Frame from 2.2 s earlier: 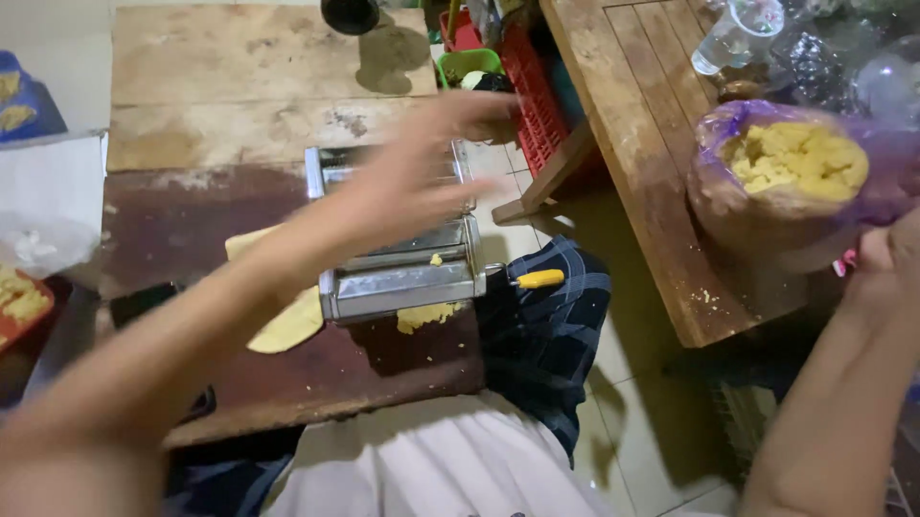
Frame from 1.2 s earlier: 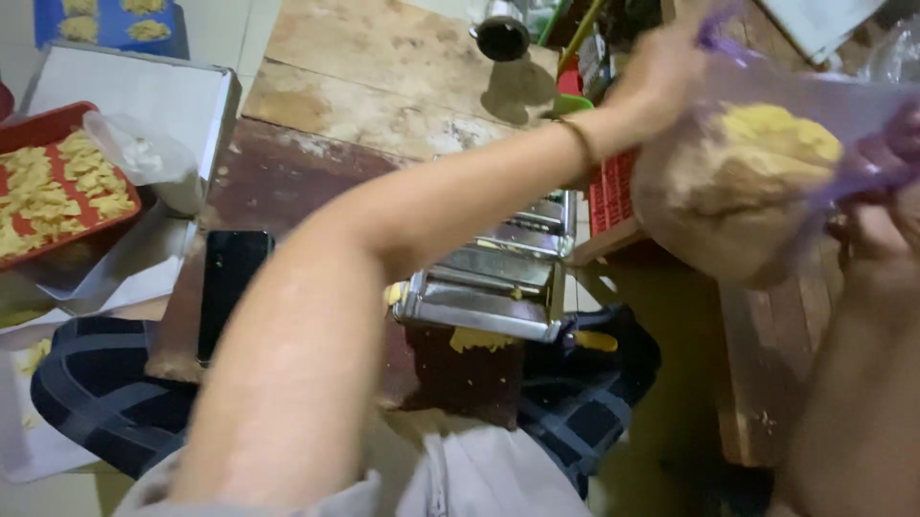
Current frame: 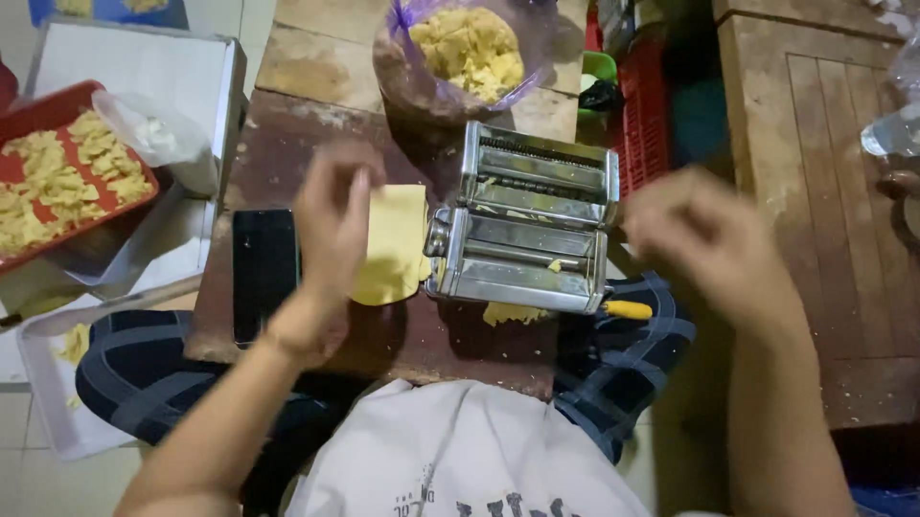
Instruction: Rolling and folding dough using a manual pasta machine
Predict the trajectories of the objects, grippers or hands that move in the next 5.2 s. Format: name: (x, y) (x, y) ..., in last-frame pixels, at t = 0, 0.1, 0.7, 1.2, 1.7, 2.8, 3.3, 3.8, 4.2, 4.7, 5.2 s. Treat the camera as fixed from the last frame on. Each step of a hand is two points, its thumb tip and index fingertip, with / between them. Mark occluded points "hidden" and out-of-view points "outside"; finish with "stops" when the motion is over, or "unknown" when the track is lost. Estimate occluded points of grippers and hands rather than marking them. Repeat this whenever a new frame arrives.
ragged yellow dough sheet: (513, 313) (513, 313) (513, 319) (503, 349) (492, 380) (480, 359) (508, 342) (550, 216) (554, 200) (556, 233) (558, 219)
pasta machine crank with yellow grip: (625, 309) (625, 309) (625, 309) (625, 309) (625, 309) (625, 309) (625, 309) (625, 309) (606, 339) (681, 404) (601, 302)
left hand: (373, 175)/(377, 157) (388, 274)/(403, 270) (459, 360)/(468, 353) (442, 362)/(443, 323) (447, 376)/(474, 347) (467, 391)/(456, 376) (505, 389)/(516, 281) (544, 223)/(548, 199) (543, 203)/(558, 164) (552, 240)/(548, 238) (553, 235)/(553, 202)
right hand: (638, 225)/(631, 222) (621, 376)/(607, 366) (500, 327)/(524, 314) (518, 392)/(510, 380) (536, 462)/(515, 456) (499, 400)/(487, 372) (556, 349)/(537, 332) (696, 255)/(721, 188) (598, 355)/(595, 335) (678, 426)/(667, 414) (599, 300)/(601, 300)

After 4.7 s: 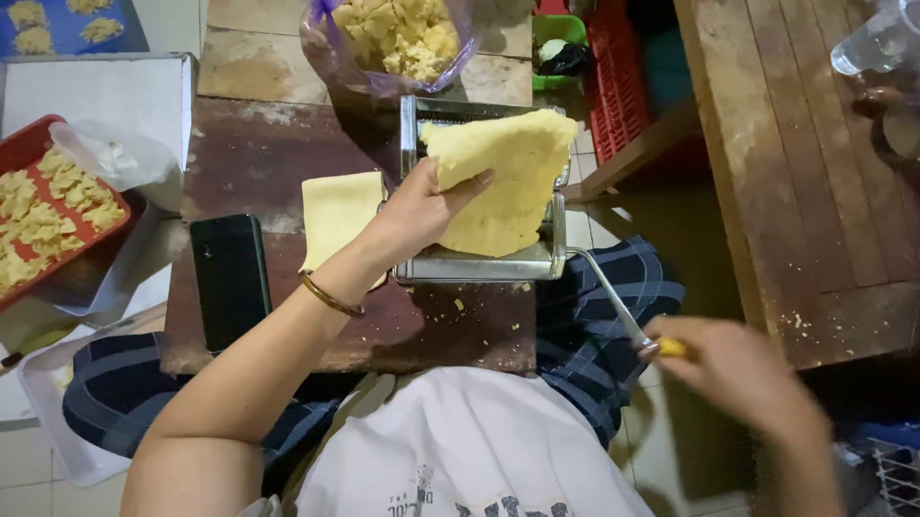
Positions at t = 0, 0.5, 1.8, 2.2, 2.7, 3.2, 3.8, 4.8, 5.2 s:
ragged yellow dough sheet: (500, 180) (500, 164) (495, 195) (499, 203) (493, 213) (506, 225) (482, 234) (465, 231) (458, 271)
pasta machine crank with yellow grip: (667, 346) (585, 257) (607, 189) (713, 298) (605, 329) (593, 202) (699, 175) (646, 150) (626, 330)
left hand: (490, 185)/(492, 186) (490, 179)/(493, 148) (491, 199)/(487, 174) (494, 210)/(496, 179) (486, 213)/(491, 191) (485, 231)/(495, 207) (485, 369)/(502, 359) (451, 265)/(457, 240) (461, 267)/(466, 234)
right hand: (659, 367)/(649, 357) (579, 254)/(583, 254) (605, 181)/(604, 175) (731, 306)/(694, 300) (608, 338)/(600, 336) (583, 195)/(591, 187) (691, 165)/(690, 164) (638, 147)/(640, 139) (615, 340)/(615, 326)

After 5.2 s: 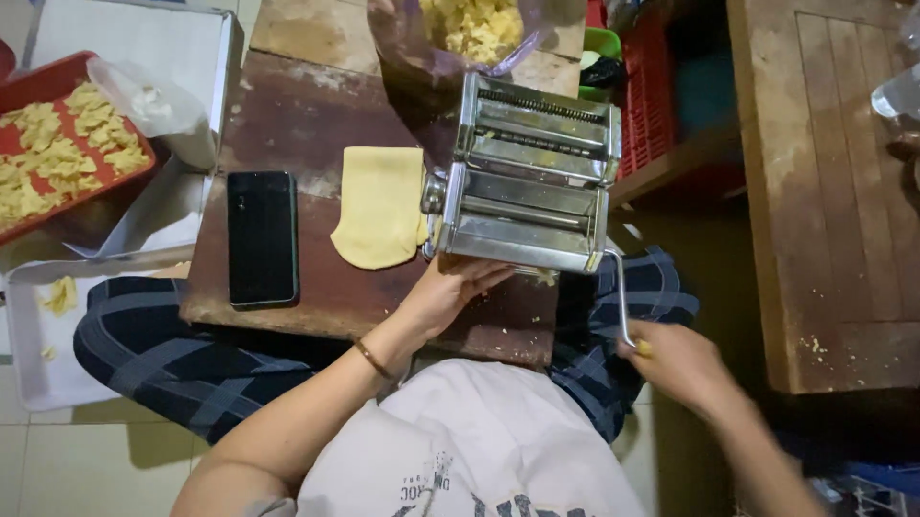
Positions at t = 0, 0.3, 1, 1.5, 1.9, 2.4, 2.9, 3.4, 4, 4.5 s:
ragged yellow dough sheet: (493, 266) (486, 300) (456, 324) (450, 318) (438, 314) (415, 328) (387, 322) (368, 319) (355, 337) (357, 348)
pasta machine crank with yellow grip: (640, 346) (747, 203) (760, 175) stops
left hand: (494, 262)/(500, 232) (454, 314)/(471, 300) (453, 348)/(443, 315) (434, 345)/(422, 311) (434, 328)/(399, 291) (385, 300)/(393, 289) (364, 307)/(363, 280) (340, 311)/(343, 287) (312, 325)/(344, 294) (329, 290)/(402, 268)
right hand: (628, 355)/(628, 342) (735, 207)/(728, 194) (493, 291)/(491, 264) (499, 281)/(507, 265) (488, 307)/(498, 290) (474, 317)/(463, 301) (500, 305)/(505, 297) (476, 306)/(468, 311) (445, 337)/(426, 335) (382, 342)/(362, 351)

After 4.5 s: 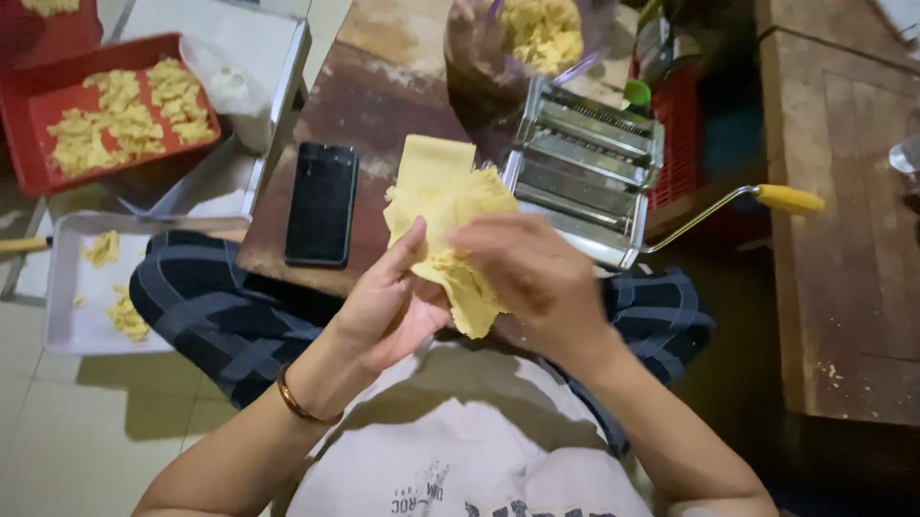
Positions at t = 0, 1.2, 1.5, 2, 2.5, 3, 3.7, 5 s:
ragged yellow dough sheet: (457, 247) (557, 149) (516, 157) (511, 158) (514, 183) (601, 136) (610, 146) (602, 162)
pasta machine crank with yellow grip: (786, 198) (786, 198) (786, 198) (786, 198) (786, 198) (786, 198) (636, 244) (684, 199)
left hand: (413, 225)/(471, 222) (467, 139)/(509, 160) (455, 123)/(510, 146) (447, 129)/(506, 149) (486, 181)/(490, 187) (577, 150)/(590, 117) (590, 158)/(600, 144) (600, 163)/(621, 129)
right hand: (479, 245)/(459, 253) (668, 94)/(677, 86) (538, 153)/(541, 141) (536, 150)/(541, 123) (587, 129)/(583, 115) (615, 169)/(631, 142) (640, 239)/(631, 229) (684, 190)/(683, 185)

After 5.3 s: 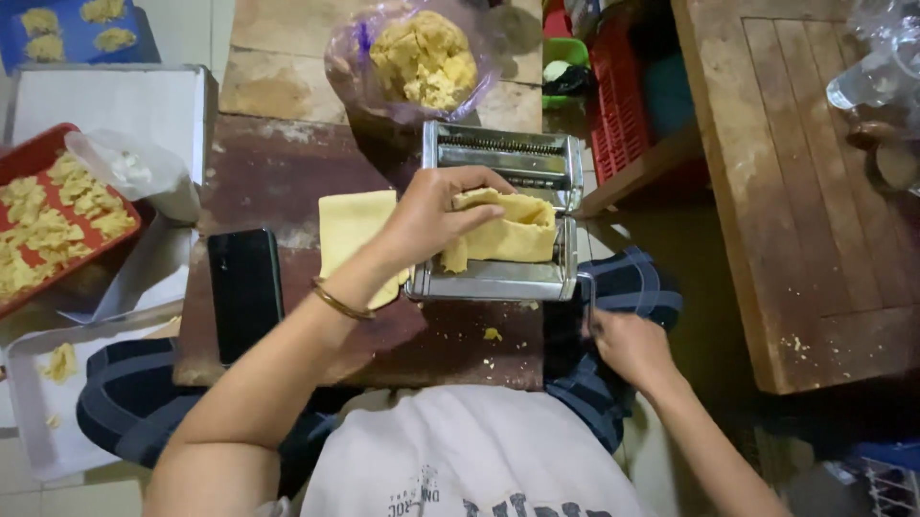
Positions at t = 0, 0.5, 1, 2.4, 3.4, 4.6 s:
ragged yellow dough sheet: (506, 228) (516, 237) (508, 241) (496, 254) (452, 259) (481, 363)
pasta machine crank with yellow grip: (595, 325) (723, 292) (591, 267) (723, 302) (647, 187) (758, 272)
left hand: (502, 217)/(511, 193) (476, 258)/(501, 204) (469, 254)/(491, 211) (460, 323)/(478, 284) (453, 292)/(459, 268) (467, 409)/(480, 403)
right hand: (601, 336)/(593, 331) (717, 268)/(713, 268) (599, 267)/(588, 255) (720, 279)/(712, 281) (655, 186)/(630, 174) (670, 345)/(659, 344)

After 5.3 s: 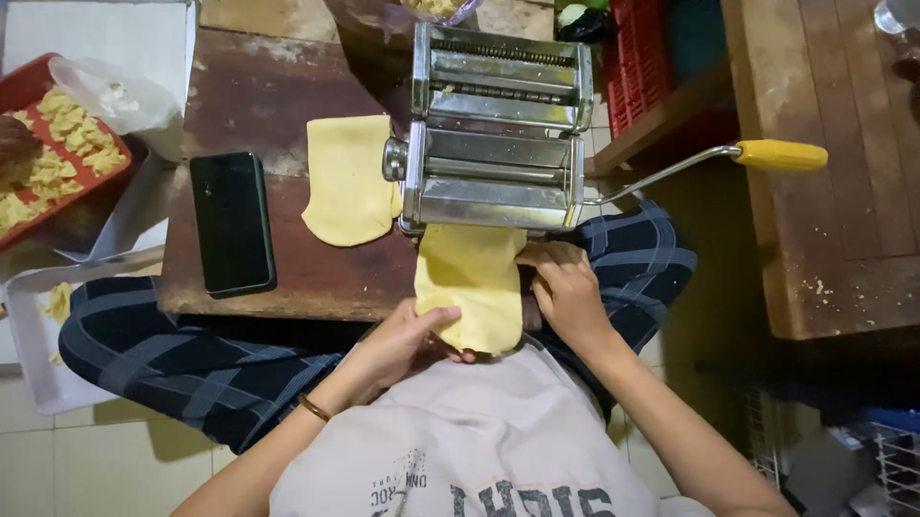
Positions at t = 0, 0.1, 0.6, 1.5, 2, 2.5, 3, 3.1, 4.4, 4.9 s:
ragged yellow dough sheet: (470, 287) (459, 288) (422, 276) (413, 289) (412, 291) (417, 217) (395, 251) (392, 251) (365, 281) (426, 248)
left hand: (460, 313)/(468, 317) (438, 299)/(441, 288) (400, 315)/(393, 282) (378, 316)/(349, 274) (355, 298)/(352, 273) (348, 246)/(369, 221) (311, 252)/(378, 224) (309, 254)/(379, 226) (334, 254)/(381, 222) (424, 238)/(437, 213)
right hand: (527, 265)/(515, 254) (525, 281)/(524, 261) (506, 249)/(490, 238) (484, 273)/(492, 256) (486, 276)/(489, 259) (499, 210)/(508, 187) (428, 236)/(448, 196) (434, 222)/(454, 201) (496, 295)/(488, 283) (430, 244)/(409, 247)

